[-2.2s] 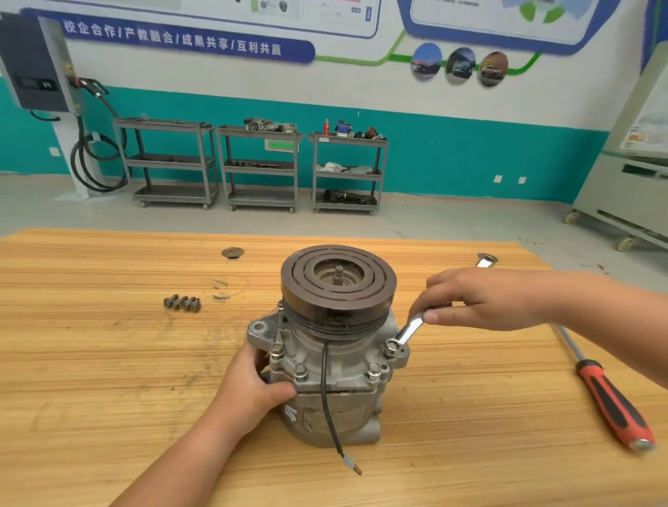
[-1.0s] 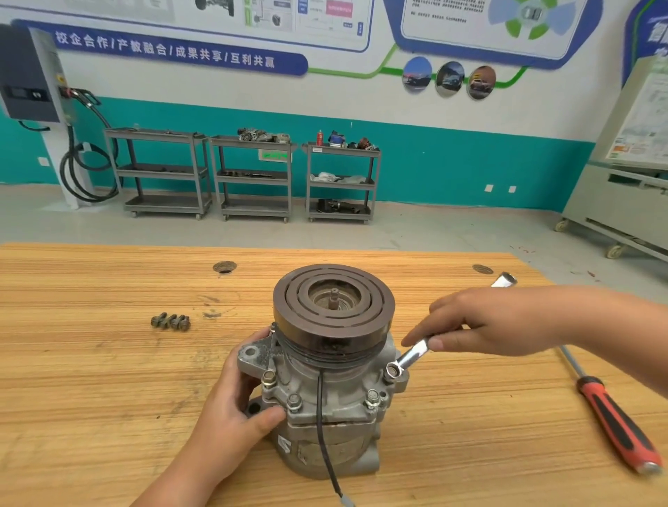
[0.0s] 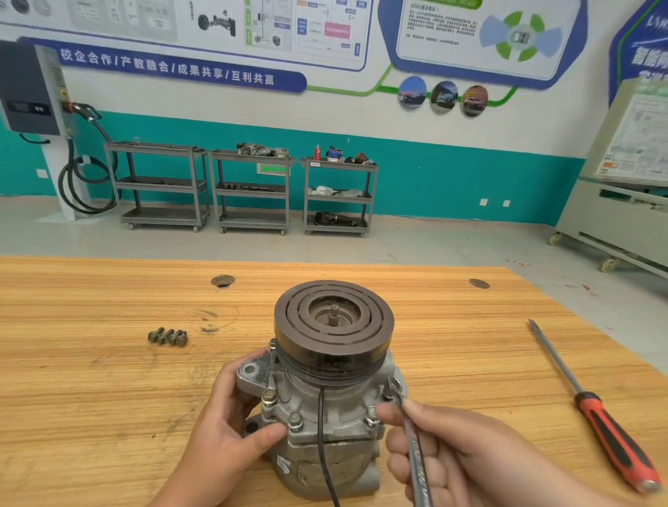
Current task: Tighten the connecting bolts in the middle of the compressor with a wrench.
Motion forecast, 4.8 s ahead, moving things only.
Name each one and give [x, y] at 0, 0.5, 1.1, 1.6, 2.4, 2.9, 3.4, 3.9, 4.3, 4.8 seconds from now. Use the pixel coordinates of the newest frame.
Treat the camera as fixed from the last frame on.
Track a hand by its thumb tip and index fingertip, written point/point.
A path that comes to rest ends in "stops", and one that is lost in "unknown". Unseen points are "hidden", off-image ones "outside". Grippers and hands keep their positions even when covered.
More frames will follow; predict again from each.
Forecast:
silver offset ring wrench: [417, 470] [494, 357] [442, 336] [509, 426] [501, 358] [445, 332] [399, 478] [491, 346] [448, 333] [426, 486]
left hand: [296, 454]/[271, 355] [292, 461]/[271, 355] [310, 485]/[261, 344] [315, 485]/[272, 357] [315, 480]/[279, 364] [311, 470]/[277, 356] [317, 478]/[276, 357] [311, 472]/[278, 369] [314, 471]/[275, 361] [317, 469]/[276, 363]
right hand: [400, 420]/[383, 445] [465, 377]/[406, 350] [415, 354]/[389, 357] [428, 390]/[436, 423] [460, 360]/[430, 357] [415, 347]/[389, 347] [388, 432]/[385, 474] [456, 363]/[410, 352] [416, 348]/[394, 351] [412, 487]/[373, 488]

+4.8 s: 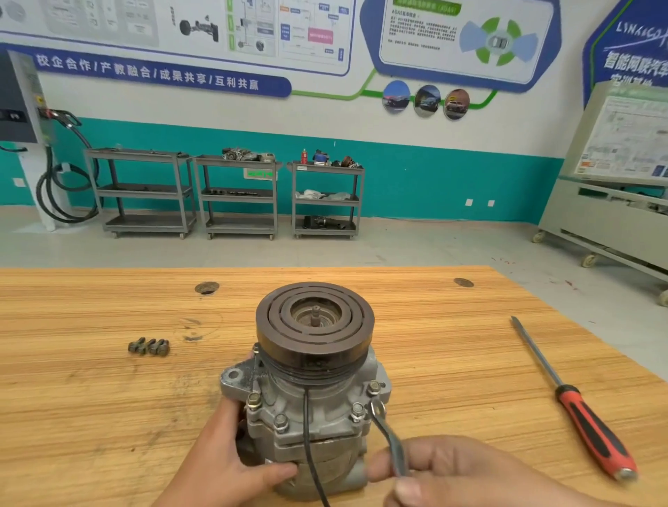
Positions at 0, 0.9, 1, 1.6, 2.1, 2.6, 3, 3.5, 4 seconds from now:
silver offset ring wrench: [404, 485] [430, 329] [452, 344] [450, 481] [446, 339] [491, 433] [382, 480] [475, 398] [430, 333]
right hand: [388, 486]/[353, 489] [395, 349]/[369, 352] [408, 360]/[389, 369] [441, 504]/[394, 472] [410, 352]/[383, 351] [416, 394]/[408, 415] [362, 498]/outside [432, 391]/[409, 392] [397, 357]/[370, 358]

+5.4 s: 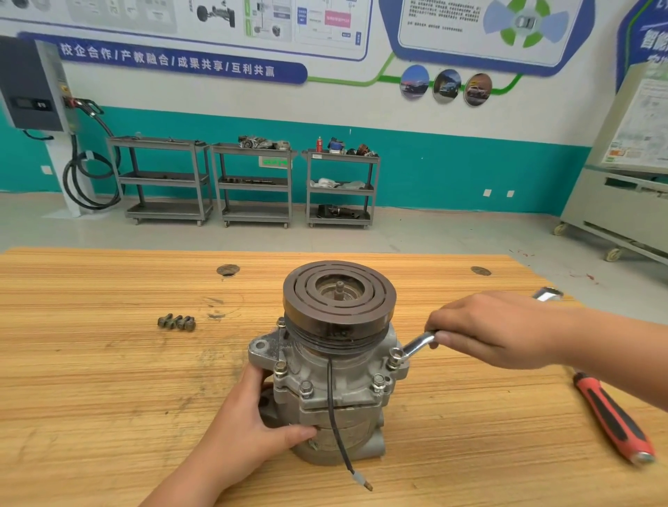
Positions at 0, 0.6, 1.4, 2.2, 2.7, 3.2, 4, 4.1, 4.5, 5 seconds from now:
silver offset ring wrench: [473, 322] [510, 421] [462, 431] [453, 304] [506, 414] [460, 430] [488, 361] [507, 423] [420, 462] [471, 316]
right hand: [434, 338]/[421, 342] [422, 364]/[434, 399] [427, 383]/[429, 396] [418, 321]/[402, 327] [430, 371]/[442, 402] [425, 391]/[384, 399] [430, 351]/[434, 375] [424, 374]/[440, 399] [411, 431]/[379, 440] [425, 330]/[409, 330]

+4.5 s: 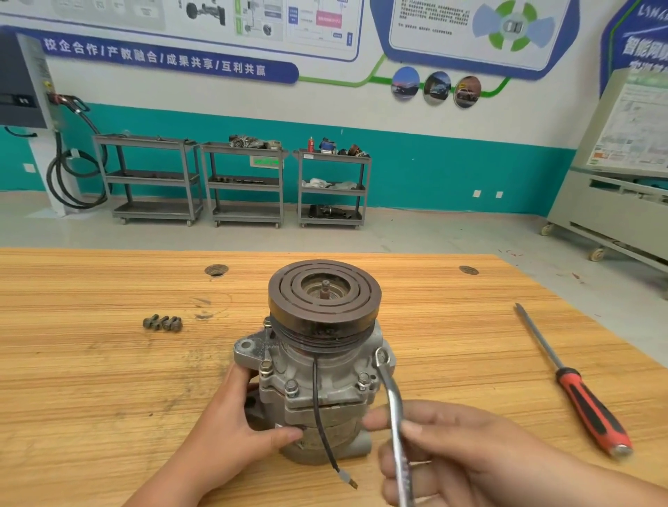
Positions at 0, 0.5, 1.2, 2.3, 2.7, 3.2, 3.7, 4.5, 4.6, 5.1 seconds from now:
silver offset ring wrench: [401, 458] [455, 314] [426, 437] [455, 330] [394, 447] [466, 326] [425, 306] [415, 451] [442, 455] [445, 316]
right hand: [393, 427]/[361, 437] [410, 328]/[395, 328] [382, 376]/[391, 413] [412, 337]/[410, 355] [370, 402]/[377, 423] [431, 341]/[391, 332] [397, 324]/[373, 328] [412, 453]/[369, 433] [428, 449]/[385, 435] [421, 330]/[402, 330]

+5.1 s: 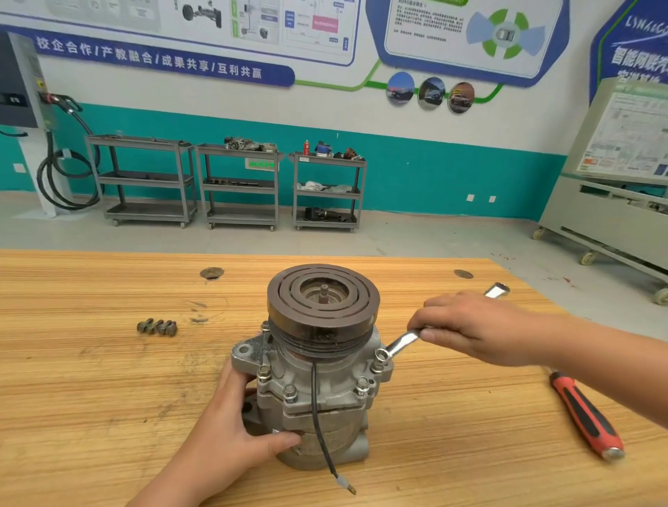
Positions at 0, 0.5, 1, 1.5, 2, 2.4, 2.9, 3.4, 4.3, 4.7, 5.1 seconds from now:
silver offset ring wrench: [443, 321] [427, 317] [384, 451] [488, 391] [455, 325] [439, 321] [393, 434] [458, 321] [476, 377] [437, 446] [464, 331]
right hand: [419, 335]/[399, 335] [401, 331]/[384, 334] [361, 394]/[357, 426] [454, 388]/[445, 396] [421, 337]/[405, 341] [406, 337]/[397, 345] [390, 397]/[358, 429] [429, 342]/[401, 339] [406, 363]/[418, 385] [415, 451]/[377, 423] [433, 347]/[402, 342]

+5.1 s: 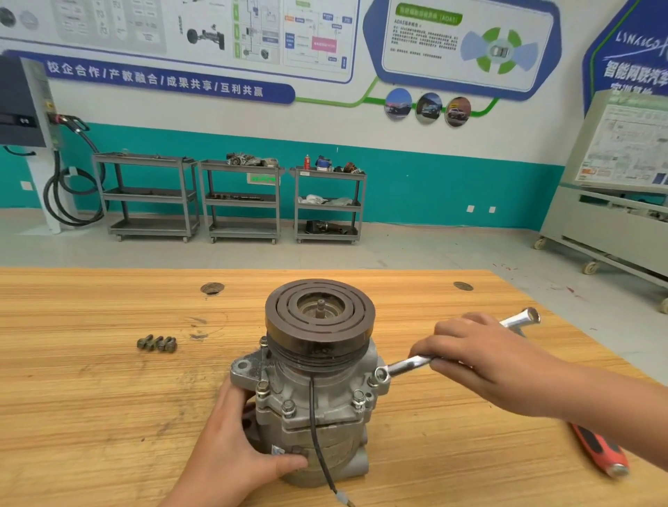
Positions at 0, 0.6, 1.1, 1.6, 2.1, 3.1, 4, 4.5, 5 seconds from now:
silver offset ring wrench: [459, 346] [451, 347] [420, 464] [486, 387] [435, 335] [401, 468] [426, 325] [482, 434] [373, 443]
left hand: [311, 470]/[266, 364] [309, 473]/[271, 370] [308, 460]/[265, 362] [308, 468]/[269, 370] [312, 473]/[270, 368] [309, 472]/[274, 370] [308, 467]/[275, 368] [318, 472]/[277, 373] [313, 472]/[271, 367]
right hand: [429, 363]/[399, 358] [411, 362]/[394, 368] [380, 413]/[379, 447] [449, 392]/[420, 398] [402, 353]/[384, 351] [381, 478]/[348, 455] [390, 344]/[381, 353] [395, 385]/[412, 408] [377, 413]/[343, 385]

